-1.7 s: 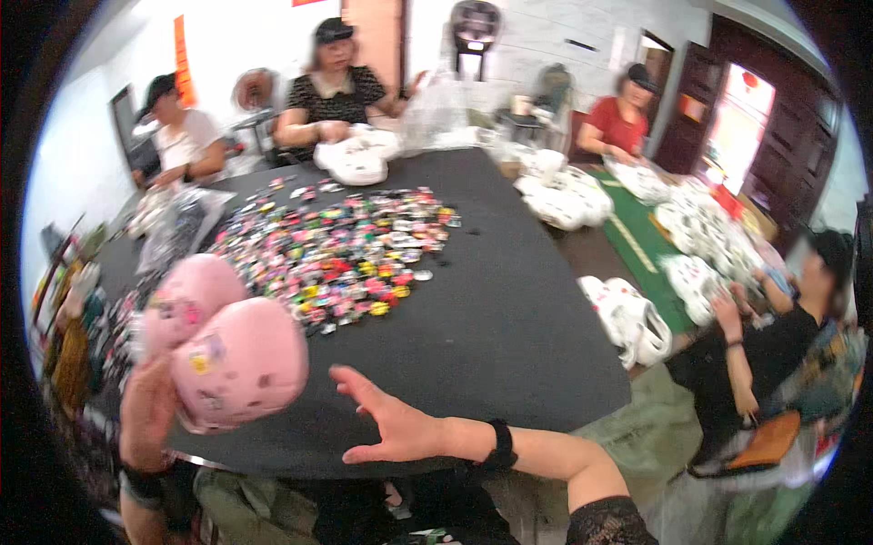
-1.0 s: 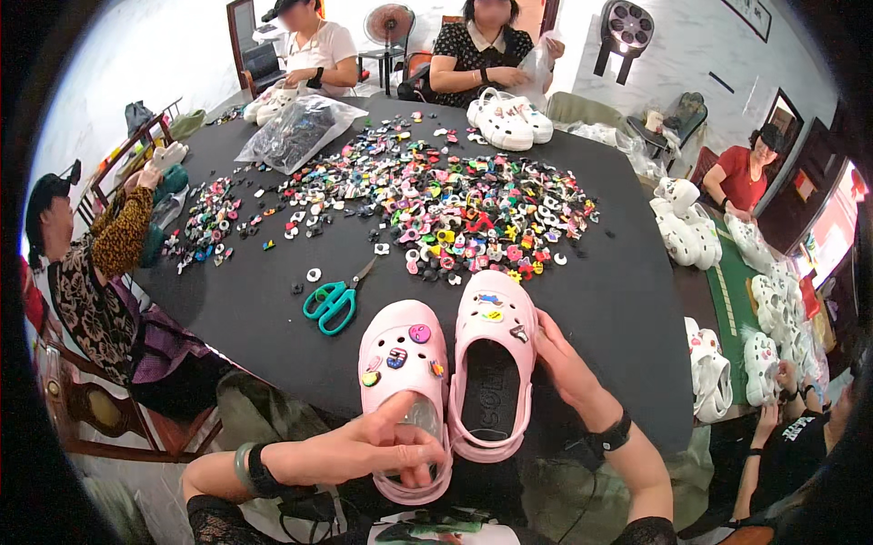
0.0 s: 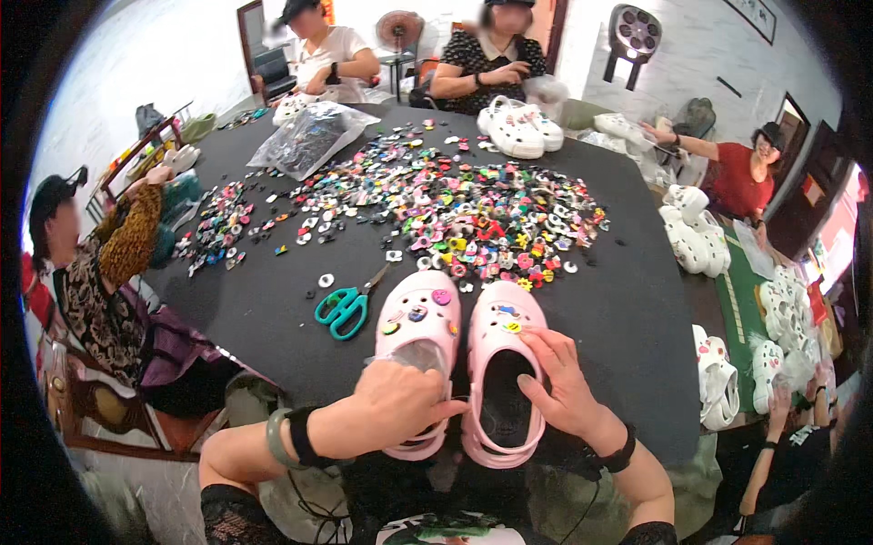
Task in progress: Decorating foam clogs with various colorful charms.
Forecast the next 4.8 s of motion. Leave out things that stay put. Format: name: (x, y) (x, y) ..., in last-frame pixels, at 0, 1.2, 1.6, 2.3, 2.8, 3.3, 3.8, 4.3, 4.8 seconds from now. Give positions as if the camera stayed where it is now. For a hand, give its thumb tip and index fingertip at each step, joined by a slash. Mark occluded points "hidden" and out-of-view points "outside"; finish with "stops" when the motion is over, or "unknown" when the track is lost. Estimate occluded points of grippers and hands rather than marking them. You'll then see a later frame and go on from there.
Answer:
pink clog without stuffing: (505, 371) (476, 412) (476, 412) (476, 412) (487, 401) (488, 402) (502, 400) (497, 378) (524, 363)
yellow flower charm: hidden hidden hidden (519, 288) (531, 333) (514, 367) (512, 358) (485, 340) (502, 354)
left hand: (464, 411)/(416, 398) (406, 362)/(425, 348) (440, 372)/(446, 357) (439, 373)/(442, 364) (468, 461)/(483, 434) (512, 380)/(529, 376) (514, 384)/(528, 362) (469, 383)/(492, 375) (455, 417)/(479, 403)
right hand: (522, 383)/(524, 337) (447, 330)/(449, 333) (448, 331)/(455, 325) (524, 294)/(523, 281) (534, 326)/(528, 323) (519, 366)/(521, 358) (507, 358)/(505, 349) (483, 343)/(491, 339) (473, 369)/(482, 349)

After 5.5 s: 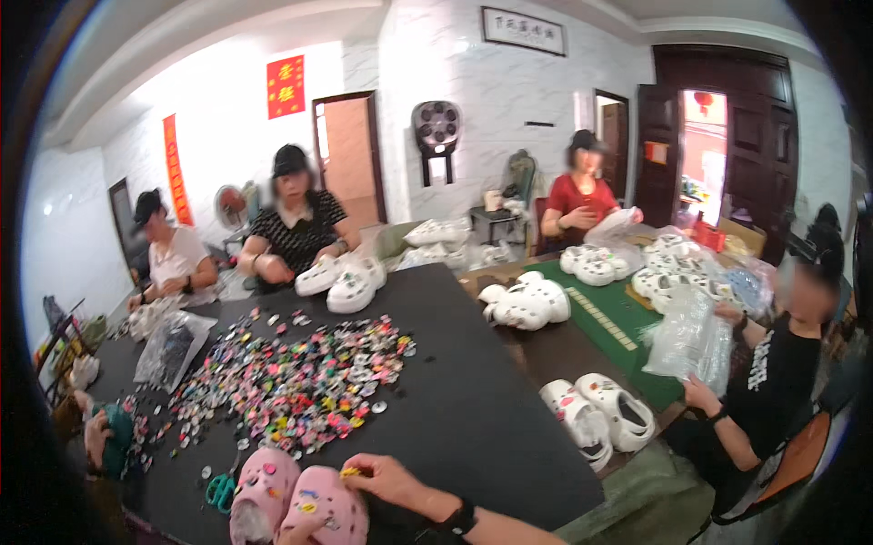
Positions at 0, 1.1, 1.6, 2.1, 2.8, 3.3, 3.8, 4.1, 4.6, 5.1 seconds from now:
pink clog with stuffing: (262, 496) (253, 494) (255, 493) (275, 511) (337, 519) (442, 455) (503, 433) stops
pink clog without stuffing: (325, 512) (331, 531) (328, 526) (353, 528) (377, 478) (491, 409) (554, 403) (553, 400) (553, 412) (553, 412)
yellow flower charm: (351, 473) (374, 441) (354, 438) stops
left hand: (319, 514)/(334, 505) (317, 540)/(295, 517) (310, 522)/(298, 531) (260, 528)/(239, 493) outside/(316, 526) (294, 531)/(298, 520) stops
right hand: (349, 479)/(346, 473) (375, 439)/(378, 434) (345, 509)/(341, 504) outside/(356, 526) (359, 514)/(383, 497) (479, 441)/(487, 437) (524, 419)/(552, 409) (527, 424)/(558, 405) (434, 537)/outside (380, 542)/outside

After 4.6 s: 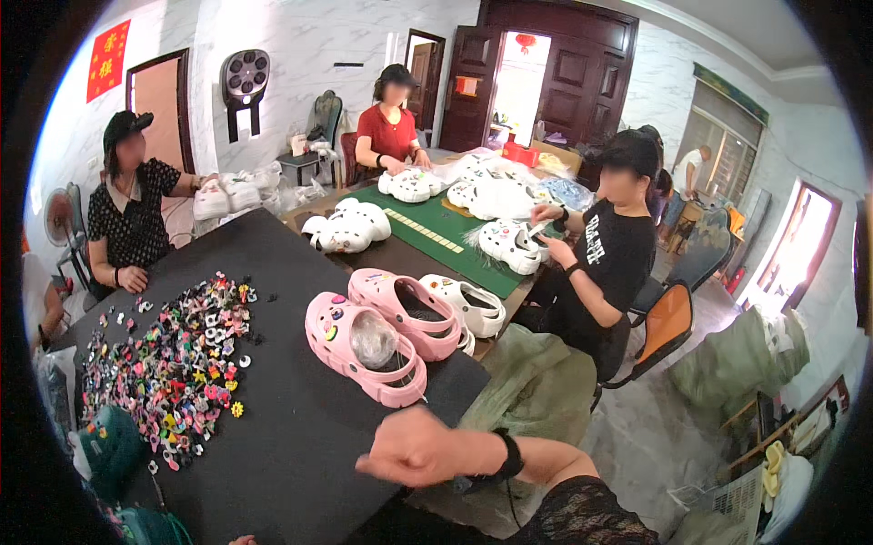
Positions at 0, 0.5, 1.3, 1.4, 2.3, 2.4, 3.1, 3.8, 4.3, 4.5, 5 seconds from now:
teal clog with white stuffing: (109, 450) (109, 450) (109, 450) (109, 450) (109, 450) (109, 450) (109, 445) (111, 443) (109, 435) (89, 399) (178, 463)
teal clog without stuffing: (150, 527) (150, 527) (150, 527) (150, 527) (150, 527) (150, 527) (150, 526) (139, 511) (139, 492) (120, 470) (249, 494)
left hand: (251, 543)/(251, 537) (254, 540)/(251, 533) (257, 544)/(255, 537) (257, 544)/(255, 537) (262, 544)/(257, 538) (268, 540)/(265, 535) unknown
right hand: (366, 460)/(396, 462) (324, 499)/(352, 495) (482, 441)/(431, 425) (482, 436)/(426, 412) (335, 417)/(313, 388) (338, 411)/(316, 386) (328, 457)/(330, 454) (309, 480)/(312, 475) (305, 478)/(311, 472) (304, 484)/(307, 476) (283, 504)/(288, 430)

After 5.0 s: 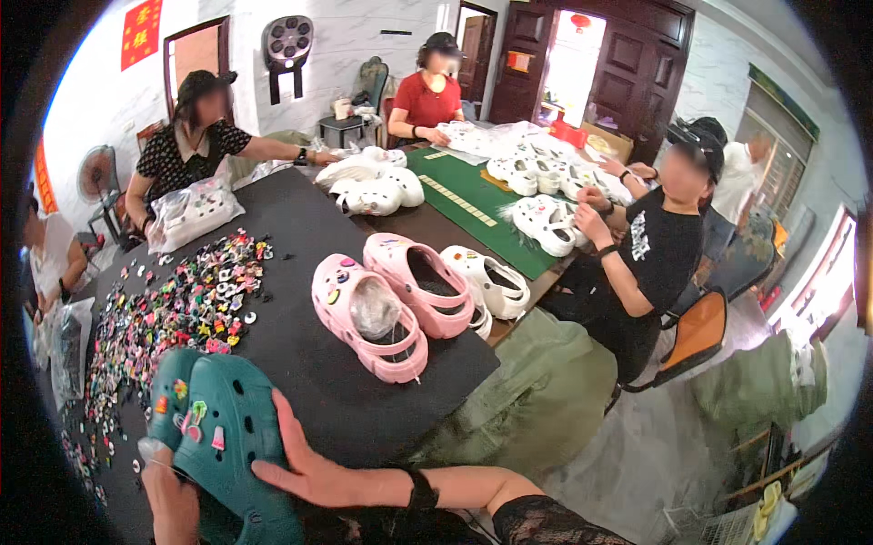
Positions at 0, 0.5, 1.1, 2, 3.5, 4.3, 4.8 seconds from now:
teal clog with white stuffing: (170, 409) (203, 454) (200, 441) (206, 467) (217, 463) stops
teal clog without stuffing: (239, 447) (272, 435) (277, 426) (264, 432) stops
round white-backed charm: hidden hidden hidden hidden (282, 342) (297, 345) (271, 356)
left hand: (185, 461)/(173, 451) (249, 502)/(233, 513) (261, 543)/(245, 520) (246, 525)/(186, 475) unknown
right hand: (258, 462)/(279, 390) (262, 387)/(255, 361) (290, 392)/(284, 352) (272, 411)/(264, 381) (286, 344)/(285, 337) (310, 351)/(299, 340) (371, 325)/(291, 313)

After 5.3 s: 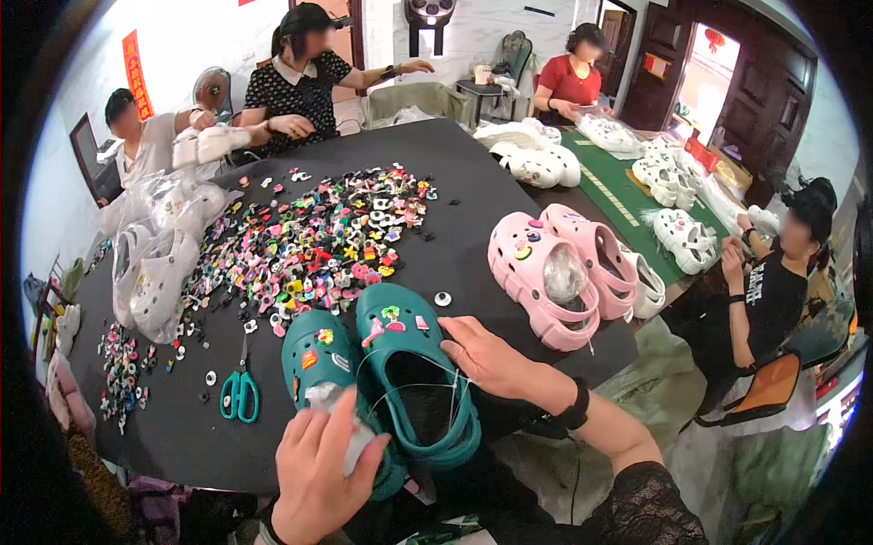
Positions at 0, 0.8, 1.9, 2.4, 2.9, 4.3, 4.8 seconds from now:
left hand: (375, 450)/(349, 394) (378, 407)/(358, 403) (251, 458)/(244, 423) (340, 462)/(309, 423) (318, 491)/(310, 449) (309, 450)/(299, 414) (298, 441)/(299, 416)
right hand: (445, 347)/(442, 320) (441, 306)/(440, 294) (446, 295)/(448, 283) (433, 418)/(427, 393) (432, 443)/(430, 408) (645, 348)/(597, 340) (631, 348)/(584, 317)

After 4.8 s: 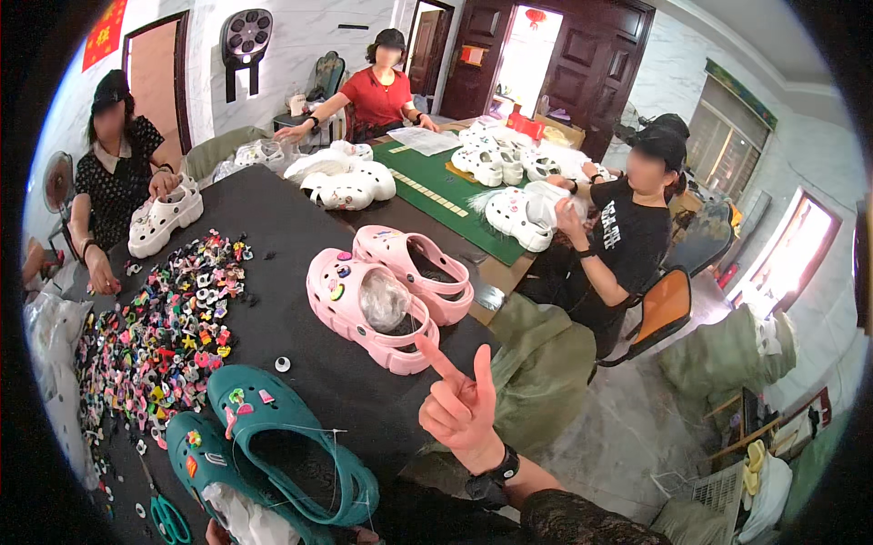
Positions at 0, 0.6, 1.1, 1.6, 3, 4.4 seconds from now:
teal clog with white stuffing: (232, 490) (232, 490) (232, 490) (251, 488) (228, 484) (213, 483)
teal clog without stuffing: (291, 443) (291, 443) (291, 443) (290, 426) (304, 419) (309, 447)
round white-backed charm: (282, 364) (282, 364) (282, 364) (282, 364) (291, 358) (265, 393)
left hand: (234, 543)/(221, 519) outside/(223, 520) outside/(202, 523) (271, 544)/(211, 504) (358, 523)/(313, 482) (325, 522)/(298, 510)
right hand: (487, 349)/(420, 339) (516, 349)/(448, 333) (362, 435)/(332, 429) (272, 494)/(300, 464) (293, 365)/(287, 349) (277, 395)/(272, 390)

